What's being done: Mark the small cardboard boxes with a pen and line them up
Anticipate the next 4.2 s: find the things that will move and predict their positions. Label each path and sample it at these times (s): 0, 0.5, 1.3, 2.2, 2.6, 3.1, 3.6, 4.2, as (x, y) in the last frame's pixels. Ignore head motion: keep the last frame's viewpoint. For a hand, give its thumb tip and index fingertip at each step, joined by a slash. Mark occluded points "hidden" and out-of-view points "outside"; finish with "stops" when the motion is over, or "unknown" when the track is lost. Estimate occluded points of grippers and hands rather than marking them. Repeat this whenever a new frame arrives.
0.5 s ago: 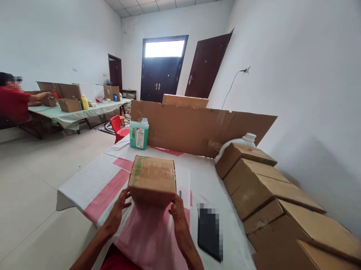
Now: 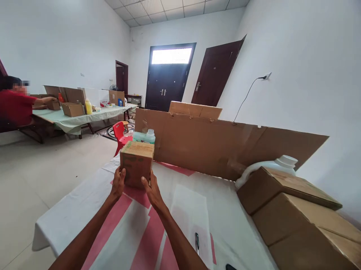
pen: (197, 243) (197, 243) (197, 243) (197, 243) (197, 243) (197, 243) (197, 253) (198, 266)
green-printed cardboard box: (137, 164) (135, 156) stops
narrow cardboard box with label: hidden hidden hidden (153, 255) (164, 260) (162, 238) outside outside
left hand: (124, 167)/(125, 164) (126, 157)/(121, 155) unknown

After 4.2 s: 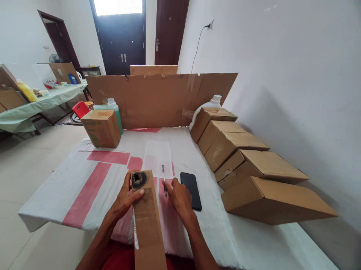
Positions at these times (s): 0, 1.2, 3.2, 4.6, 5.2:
black smartphone: (191, 191) (191, 191) (147, 208) (189, 184) (189, 184)
pen: (164, 180) (196, 165) (171, 181) stops
narrow cardboard box with label: (147, 219) (153, 225) hidden (143, 215) (114, 157)
left hand: (144, 188)/(140, 173) (153, 202)/(145, 174) (137, 206)/(140, 173) (126, 213)/(135, 198) (113, 167)/(111, 159)
right hand: (164, 182)/(166, 187) (173, 174)/(175, 180) (157, 199)/(128, 211) (163, 226)/(159, 205) (129, 159)/(131, 153)

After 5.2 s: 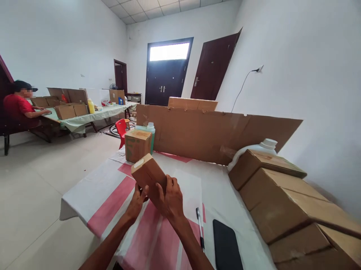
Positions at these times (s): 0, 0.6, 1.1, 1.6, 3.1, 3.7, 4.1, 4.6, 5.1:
narrow cardboard box with label: (149, 175) (133, 153) stops
flat cardboard box with white label: (322, 260) (322, 260) (322, 260) (322, 260) (169, 190) (181, 223) (208, 263) outside outside
left hand: (146, 185)/(143, 176) (131, 150)/(129, 149) (142, 169)/(126, 158) outside/(273, 260) (141, 195)/(138, 182) (153, 192)/(152, 184) (168, 248)/(151, 207) (163, 228)/(148, 193) (168, 238)/(156, 204)
right hand: (161, 182)/(163, 177) (137, 163)/(139, 155) (160, 198)/(162, 185) unknown

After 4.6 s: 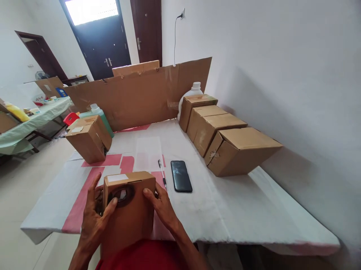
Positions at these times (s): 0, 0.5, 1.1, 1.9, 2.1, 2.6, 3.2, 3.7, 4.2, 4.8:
black smartphone: (181, 176) (181, 176) (181, 176) (181, 176) (181, 176) (181, 176) (174, 175) (141, 216) (130, 225) (136, 221)
pen: (162, 174) (162, 174) (155, 172) (145, 187) (161, 169) (158, 166) (153, 171) stops
flat cardboard box with white label: (129, 210) (134, 215) (138, 206) (144, 215) (146, 214) (145, 213) (145, 214) (134, 219) (143, 208) (142, 212)
left hand: (115, 194)/(99, 175) (123, 198)/(112, 179) (119, 197)/(113, 183) (132, 209)/(121, 184) (129, 207)/(121, 184) (128, 203)/(121, 185) (128, 206)/(121, 186) stops
right hand: (144, 188)/(141, 184) (130, 190)/(143, 170) (159, 178)/(162, 181) (138, 190)/(140, 194) (153, 171)/(156, 176) (163, 175)/(167, 177) (172, 176)/(175, 175) (158, 201)/(132, 211) (141, 208)/(118, 218) (145, 207)/(123, 217)

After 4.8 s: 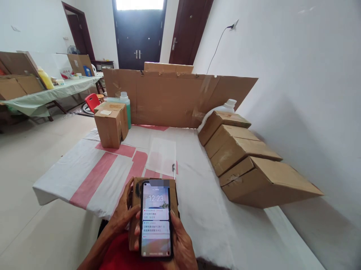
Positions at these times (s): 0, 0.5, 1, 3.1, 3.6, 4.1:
black smartphone: (156, 219) (187, 195) (193, 198) (192, 201) stops
flat cardboard box with white label: (153, 210) (144, 202) (137, 189) (99, 140) stops
taped cardboard box with torn hole: (265, 182) (265, 182) (265, 182) (267, 188) (159, 165) (128, 162)
left hand: (141, 202)/(133, 178) (131, 191)/(124, 173) (121, 176)/(121, 171) (251, 197)/(234, 178) (135, 161)/(147, 161) unknown
right hand: (168, 208)/(143, 210) (198, 188)/(183, 188) (200, 194)/(198, 196) (297, 221)/(280, 206) (155, 213)/(161, 193) (128, 204)/(125, 184)

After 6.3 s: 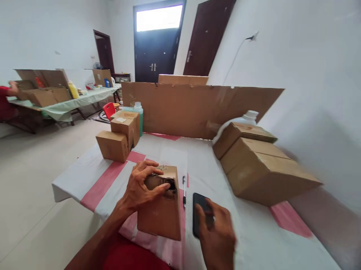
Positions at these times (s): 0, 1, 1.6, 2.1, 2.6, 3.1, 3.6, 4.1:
black smartphone: (202, 214) (202, 214) (202, 214) (202, 214) (202, 214) (201, 214) (232, 240) (173, 236)
pen: (184, 191) (211, 201) (214, 204) (259, 209) (187, 190) (188, 201) hidden hidden
taped cardboard box with torn hole: (160, 202) (161, 203) (167, 204) (170, 202) (169, 203) (166, 205) (164, 205) (157, 196)
left hand: (165, 184)/(163, 175) (160, 182)/(169, 176) (166, 182)/(175, 177) (166, 181)/(176, 177) (167, 180)/(174, 177) (166, 181)/(172, 177) (165, 184)/(172, 179) (164, 188)/(173, 183)
right hand: (201, 207)/(205, 204) (182, 187)/(180, 186) (183, 192)/(180, 193) (214, 196)/(212, 200) (182, 197)/(183, 203) (194, 214)/(206, 215) (237, 232)/(206, 219) (189, 211)/(155, 215)

